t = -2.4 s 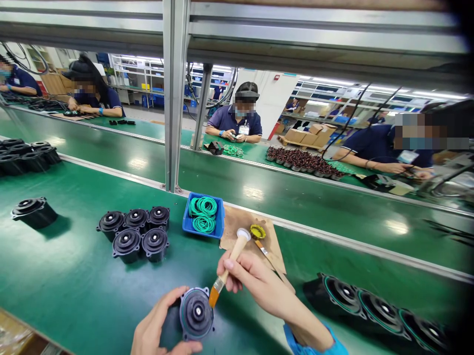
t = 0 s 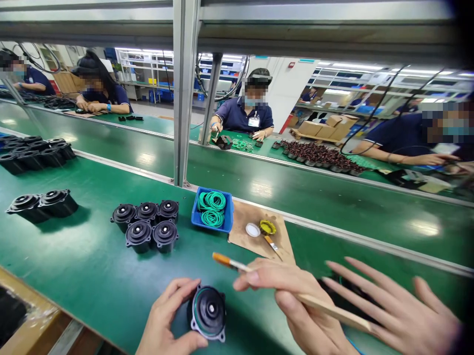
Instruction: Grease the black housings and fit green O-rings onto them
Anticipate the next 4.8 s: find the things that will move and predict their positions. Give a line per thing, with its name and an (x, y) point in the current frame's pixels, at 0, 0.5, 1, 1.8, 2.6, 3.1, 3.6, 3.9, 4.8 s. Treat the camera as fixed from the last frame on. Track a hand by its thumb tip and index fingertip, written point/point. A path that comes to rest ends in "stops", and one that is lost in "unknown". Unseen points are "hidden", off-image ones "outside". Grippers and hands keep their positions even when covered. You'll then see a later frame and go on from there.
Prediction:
wooden-handled brush: (289, 291) (219, 288) (349, 257) (220, 203) (224, 253) (237, 289) (239, 310) (280, 271) (248, 285)
black housing: (207, 313) (211, 313) (318, 270) (408, 302) stops
black housing: (164, 236) (164, 236) (164, 236) (197, 287) (200, 292) (200, 293) (199, 293) (201, 295) (196, 301)
green O-ring: hidden hidden hidden hidden (201, 289) (201, 289) (199, 291) (201, 293) (198, 299)
left hand: (203, 336)/(198, 282) (197, 325)/(186, 262) (181, 291)/(177, 258) (185, 297)/(193, 255) (204, 316)/(189, 266) (200, 316)/(192, 296) (191, 305)/(201, 320) (201, 311)/(185, 271) (202, 313)/(187, 280)
right hand: (279, 291)/(244, 288) (216, 352)/(212, 307) (315, 276)/(328, 270) (213, 213)/(215, 212) (209, 266)/(225, 265) (215, 311)/(216, 307) (218, 322)/(216, 337) (276, 267)/(243, 255) (248, 266)/(241, 291)

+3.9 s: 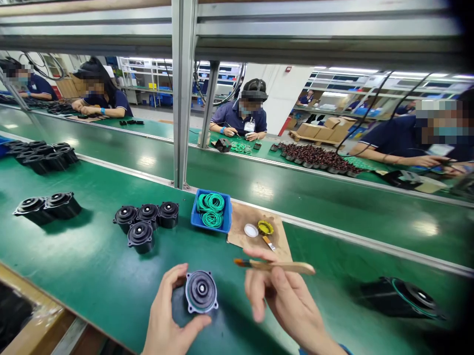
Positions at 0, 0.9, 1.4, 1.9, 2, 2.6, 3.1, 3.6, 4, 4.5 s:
wooden-handled brush: (274, 266) (245, 281) (241, 279) (250, 280) (249, 282) (255, 292) (251, 334) (242, 332) (254, 302) hidden
black housing: (201, 293) (196, 299) (197, 302) (206, 309) (206, 310) (202, 305) stops
green O-ring: (201, 291) (198, 297) (199, 301) (208, 311) (208, 312) (210, 313) (211, 308) (210, 308) (210, 311) (208, 302)
left hand: (201, 309)/(186, 270) (202, 310)/(187, 279) (200, 314)/(189, 281) (208, 318)/(201, 287) (207, 317)/(203, 290) (194, 311)/(201, 300) (197, 316)/(202, 299) (193, 315)/(201, 299) (193, 311)/(203, 299) (205, 313)/(198, 282)
right hand: (270, 263)/(240, 253) (244, 262)/(239, 287) (236, 266)/(233, 304) (244, 276)/(237, 315) (246, 277)/(238, 318) (244, 287)/(236, 301) (238, 347)/(224, 338) (240, 352)/(227, 352) (244, 298)/(239, 319) unknown

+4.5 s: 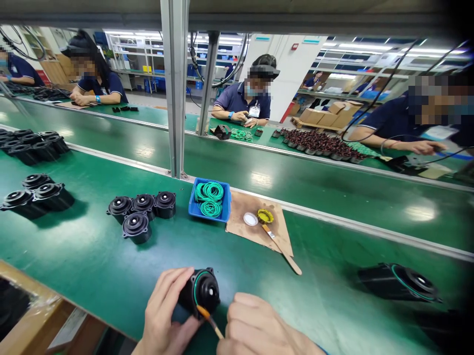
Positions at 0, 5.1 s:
black housing: (199, 292) (370, 269)
green O-ring: (204, 292) (377, 264)

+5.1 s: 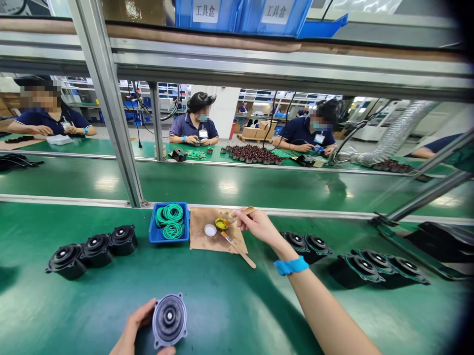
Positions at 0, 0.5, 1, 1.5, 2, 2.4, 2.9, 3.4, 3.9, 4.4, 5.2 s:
wooden-handled brush: (239, 216) (244, 214) (246, 210) (200, 279) (221, 236) (233, 229) (234, 229) (238, 227) (240, 227) (226, 228) (196, 303)
green O-ring: hidden hidden hidden hidden hidden hidden hidden hidden hidden (165, 262) (165, 318)
right hand: (232, 211)/(233, 221) (236, 208)/(236, 214) (242, 205)/(237, 212) (193, 260)/(197, 282) (220, 225)/(222, 233) (234, 217)/(232, 225) (236, 217)/(233, 224) (240, 215)/(237, 224) (241, 214)/(238, 223) (229, 224)/(225, 226) outside/(181, 320)

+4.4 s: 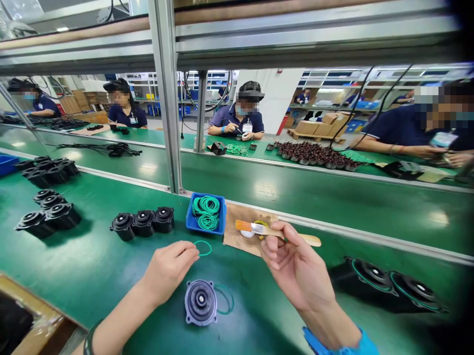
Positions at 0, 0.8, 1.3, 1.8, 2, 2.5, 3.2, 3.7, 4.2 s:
wooden-handled brush: (277, 233) (231, 298) (227, 308) (224, 327) (224, 332) (270, 284) (243, 286) (248, 284) (259, 296)
black housing: (201, 302) (201, 305) (203, 306) (203, 305) (202, 306) (204, 306) (203, 310) (204, 320) (205, 322)
green O-ring: (201, 248) (199, 299) (202, 299) (202, 303) (201, 304) (203, 304) (204, 307) (205, 316) (210, 326)
left hand: (198, 257)/(199, 256) (202, 352)/(196, 295) (196, 319)/(193, 306) (195, 317)/(193, 318) (191, 316)/(192, 322) (207, 324)/(192, 278) (211, 327)/(196, 289) (211, 335)/(198, 293) (196, 322)/(201, 306)
right hand: (284, 229)/(276, 230) (209, 340)/(214, 308) (215, 327)/(216, 336) (218, 337)/(215, 352) (217, 339)/outside (271, 288)/(249, 274) (239, 274)/(233, 305) (244, 282)/(234, 304) (243, 300)/(237, 307)

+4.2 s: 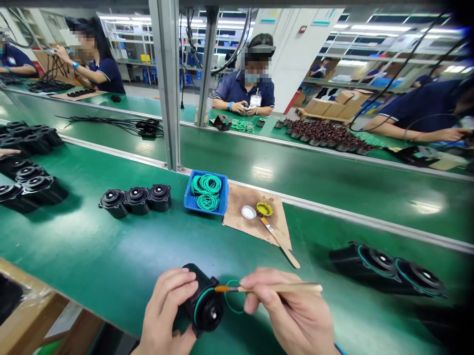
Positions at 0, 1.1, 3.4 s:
black housing: (159, 197) (159, 197) (188, 262)
left hand: (192, 301)/(198, 288) (203, 305)/(197, 278) (184, 275)/(191, 243)

